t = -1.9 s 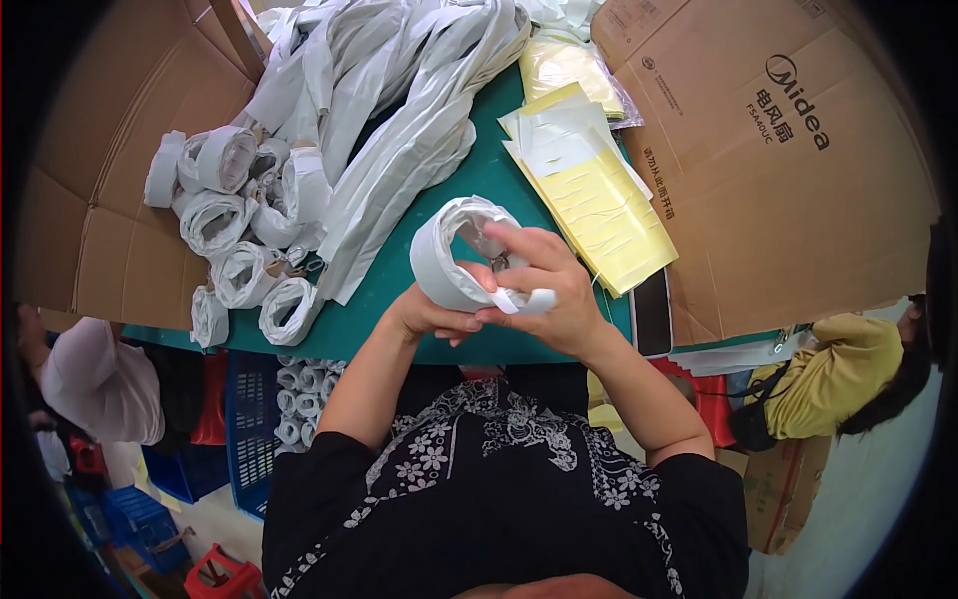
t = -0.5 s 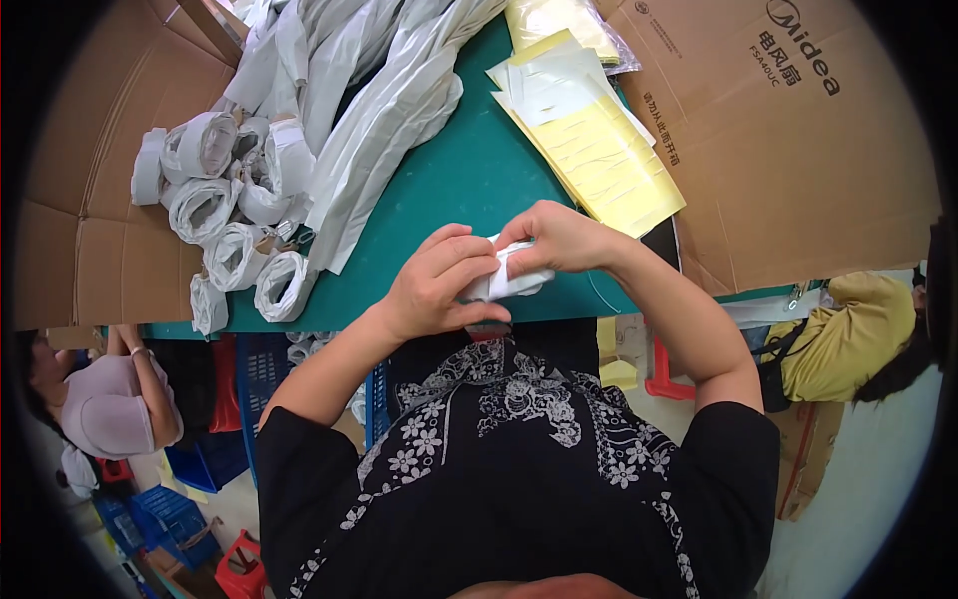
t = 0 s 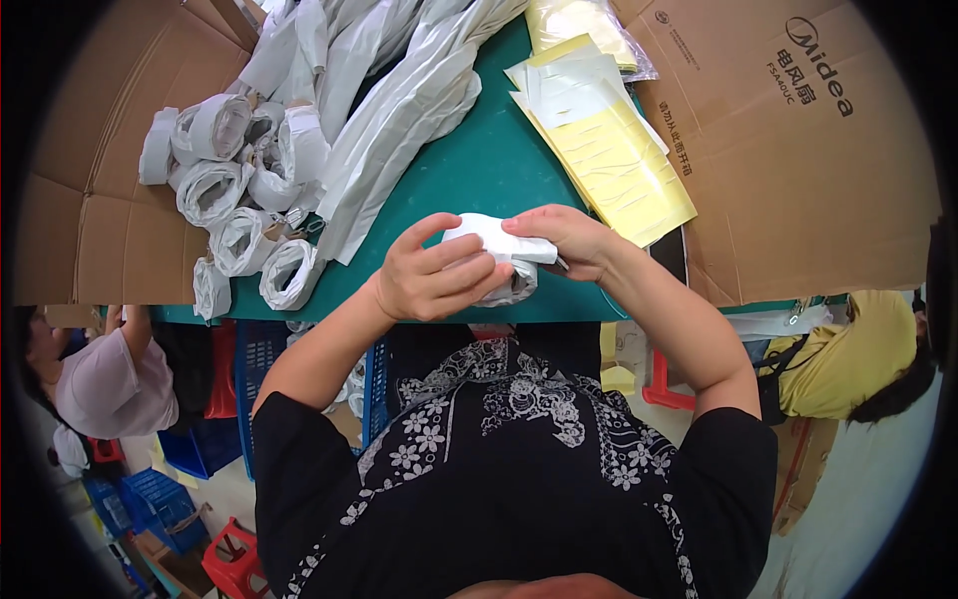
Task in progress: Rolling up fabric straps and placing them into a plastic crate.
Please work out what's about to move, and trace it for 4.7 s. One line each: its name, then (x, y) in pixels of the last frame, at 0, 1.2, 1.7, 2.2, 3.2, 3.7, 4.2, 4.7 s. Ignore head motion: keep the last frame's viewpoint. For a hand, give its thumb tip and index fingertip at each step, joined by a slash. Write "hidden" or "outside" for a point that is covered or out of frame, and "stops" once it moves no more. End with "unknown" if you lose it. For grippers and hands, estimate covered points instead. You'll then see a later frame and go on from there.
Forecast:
white wrapped strap coil: (495, 256) (211, 94) (193, 265) stops
white wrapped strap with clasp: hidden hidden hidden (449, 188) (538, 155) (540, 187) (532, 182) (501, 190)
white wrapped strap with clasp: hidden hidden hidden (492, 78) (522, 204) stops
left hand: (484, 279)/(488, 270) (231, 140)/(220, 106) (193, 257)/(182, 251) (400, 180)/(392, 159) (443, 144)/(444, 95) (516, 291)/(544, 283) (516, 287)/(503, 286) (487, 313)/(517, 313)
right hand: (507, 221)/(495, 236) (490, 192)/(495, 150) (459, 150)/(466, 160) (487, 130)/(474, 129) (534, 139)/(515, 137) (536, 182)/(522, 191) (551, 150)/(520, 151) (498, 189)/(495, 191)

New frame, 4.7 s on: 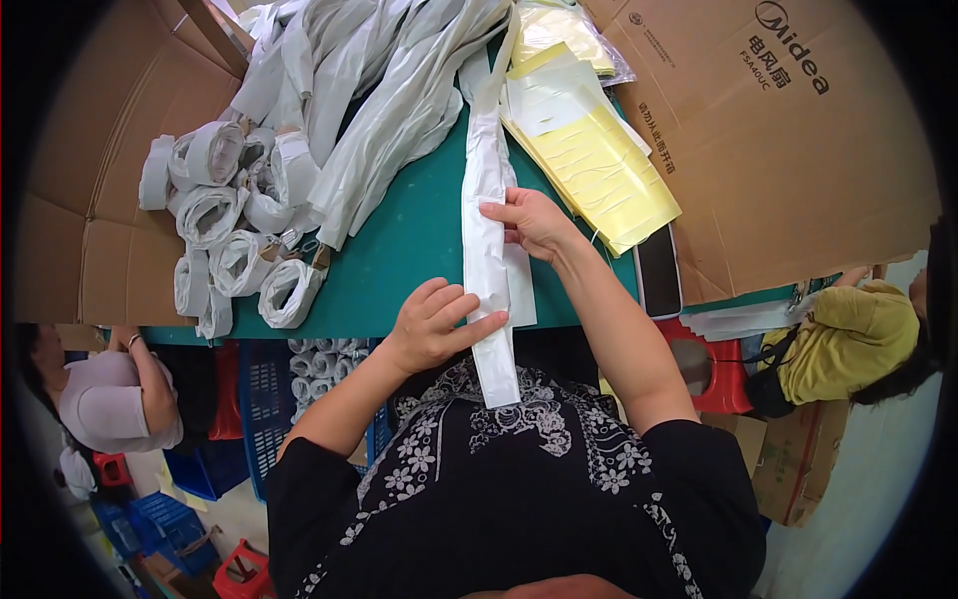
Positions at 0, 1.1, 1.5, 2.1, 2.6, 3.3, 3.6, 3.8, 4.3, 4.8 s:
white wrapped strap with clasp: (484, 202) (484, 200) (491, 188) (473, 164) (472, 173) (474, 174) (474, 173) (478, 171) (455, 190) (462, 200)
left hand: (477, 322)/(505, 319) (486, 267)/(495, 276) (489, 269)/(503, 276) (381, 311)/(378, 299) (406, 279)/(400, 272) (413, 274)/(407, 279) (420, 276)/(414, 277) (425, 272)/(420, 268) (402, 344)/(401, 329) (397, 359)/(418, 321)
right hand: (482, 201)/(480, 204) (498, 290)/(491, 268) (491, 282)/(496, 275) (508, 99)/(513, 90) (503, 114)/(510, 107) (501, 116)/(507, 112) (503, 115)/(509, 112) (502, 116)/(511, 110) (464, 120)/(485, 120) (466, 138)/(476, 141)

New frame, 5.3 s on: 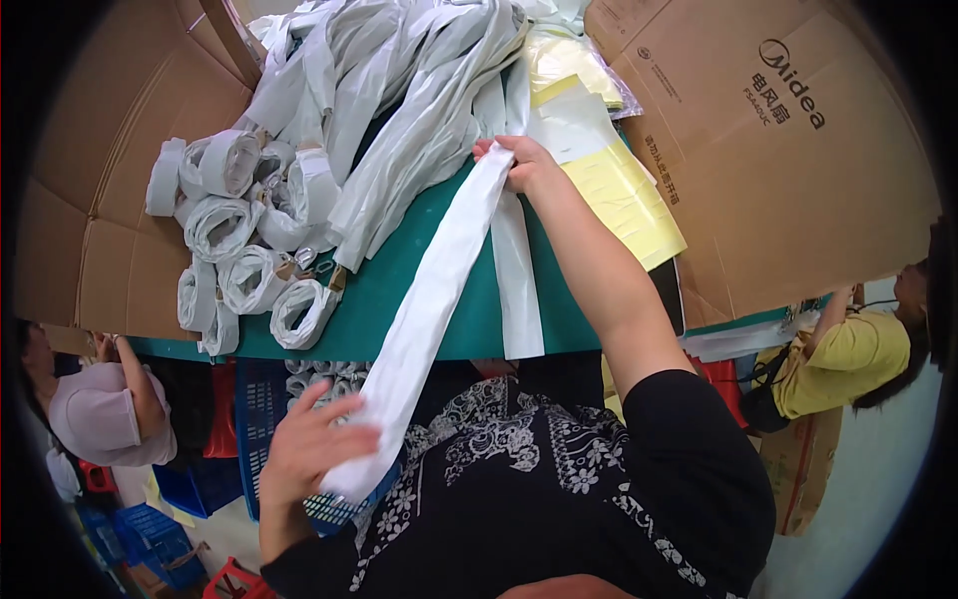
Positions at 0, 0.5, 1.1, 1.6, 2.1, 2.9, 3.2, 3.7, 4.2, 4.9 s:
white wrapped strap with clasp: (452, 255) (488, 195) (517, 207) (516, 244) (527, 275) (518, 288) (513, 287) (526, 257) (524, 246) (518, 245)
left hand: (359, 465)/(378, 447) (314, 396)/(330, 397) (479, 350)/(500, 340) (512, 310)/(517, 322) (489, 257)/(484, 275) (523, 281)/(527, 289) (514, 259)/(524, 276) (493, 208)/(539, 214) (531, 270)/(517, 238) (495, 193)/(518, 201)
right hand: (495, 136)/(484, 139) outside (510, 242)/(486, 267) (520, 268)/(499, 279) (529, 296)/(508, 304) (527, 291)/(520, 257) (524, 288)/(520, 260) (545, 262)/(543, 239) (539, 216)/(539, 202) (521, 296)/(528, 254)

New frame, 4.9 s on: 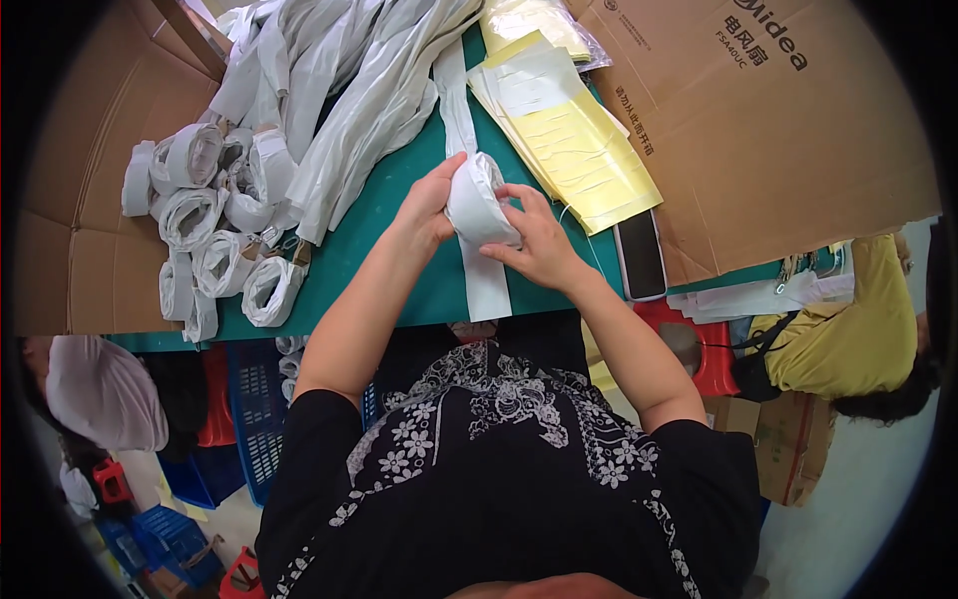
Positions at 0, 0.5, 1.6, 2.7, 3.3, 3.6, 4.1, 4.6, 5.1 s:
white wrapped strap with clasp: (482, 202) (501, 207) (596, 138) (564, 149) (532, 168) (533, 178) (529, 175) (521, 181) (530, 201)
white adhesive strip: hidden hidden hidden (502, 198) (483, 212) (488, 206) (504, 200) (523, 194) (522, 189)
left hand: (457, 151)/(482, 158) (483, 169)/(512, 170) (539, 93)/(533, 90) (535, 188)/(532, 184) (512, 203)/(492, 208) (498, 210)/(488, 202) (507, 236)/(505, 207) (499, 238)/(520, 199) (521, 233)/(507, 204)
right hand: (486, 253)/(492, 211) (504, 258)/(500, 233) (575, 178)/(581, 170) (576, 169)/(558, 163) (529, 210)/(535, 187) (545, 198)/(530, 187) (525, 226)/(529, 201) (512, 247)/(547, 191) (518, 247)/(534, 159)

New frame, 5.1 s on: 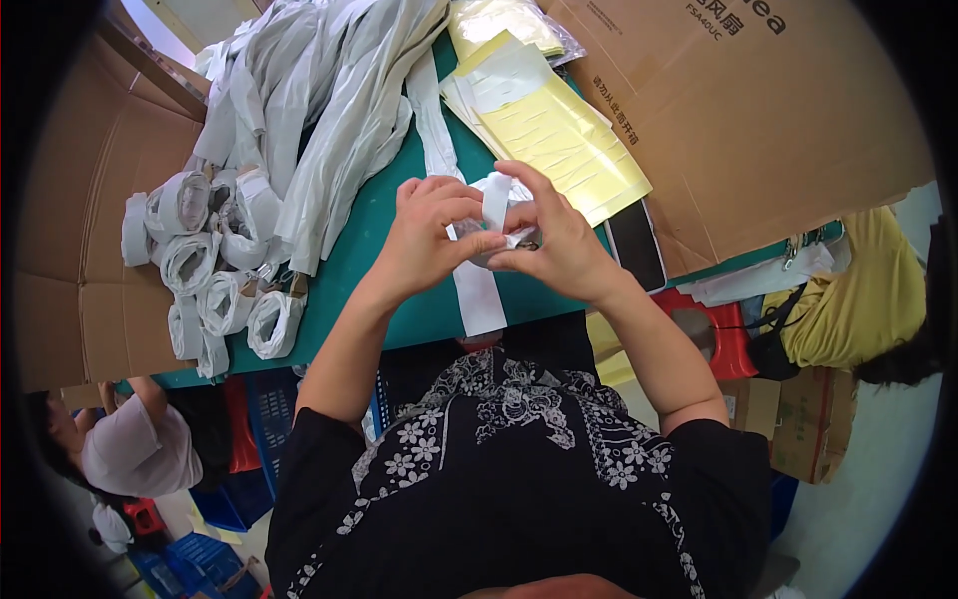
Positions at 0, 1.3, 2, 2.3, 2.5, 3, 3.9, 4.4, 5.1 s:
white wrapped strap with clasp: (491, 220) (499, 273) (448, 282) (313, 267) (139, 281) (161, 310) stops
white wrapped strap with clasp: (440, 154) (440, 154) (440, 154) (440, 154) (440, 154) (440, 154) (433, 182) (436, 172) (443, 231)
left hand: (499, 246)/(481, 219) (494, 280)/(500, 253) (453, 307)/(429, 235) (338, 309)/(312, 289) (170, 297)/(152, 294) (179, 294)/(160, 294) (479, 334)/(480, 315) (452, 284)/(473, 268) (458, 357)/(453, 344)
right hand: (497, 261)/(500, 171) (505, 228)/(488, 252) (453, 280)/(454, 276) (378, 270)/(359, 233) (402, 219)/(397, 198) (480, 215)/(487, 212) (443, 193)/(466, 189) (444, 166)/(438, 177) (455, 218)/(446, 228)

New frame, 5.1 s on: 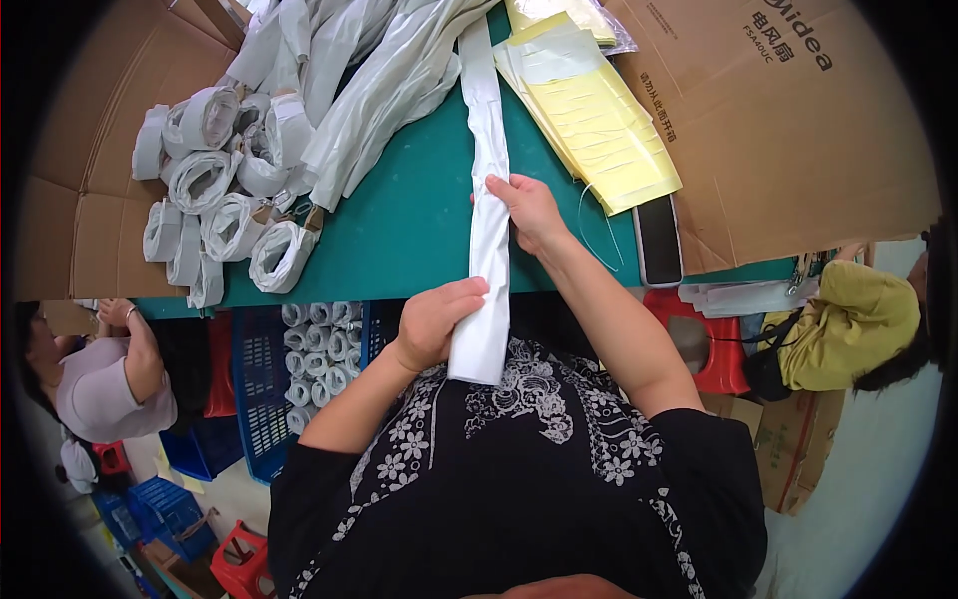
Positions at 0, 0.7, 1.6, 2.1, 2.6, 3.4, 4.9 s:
white wrapped strap with clasp: (491, 180) (467, 186) (412, 164) (515, 115) (497, 126) (494, 144) (480, 157)
left hand: (477, 315)/(475, 300) (444, 317)/(455, 302) (255, 500)/(247, 497) (441, 241)/(454, 224) (472, 238)/(482, 211) (435, 284)/(442, 273) (442, 325)/(447, 325)
right hand: (491, 179)/(479, 188) (465, 180)/(464, 184) (476, 39)/(444, 40) outside (512, 147)/(477, 152) (487, 167)/(466, 170) (503, 127)/(473, 132)

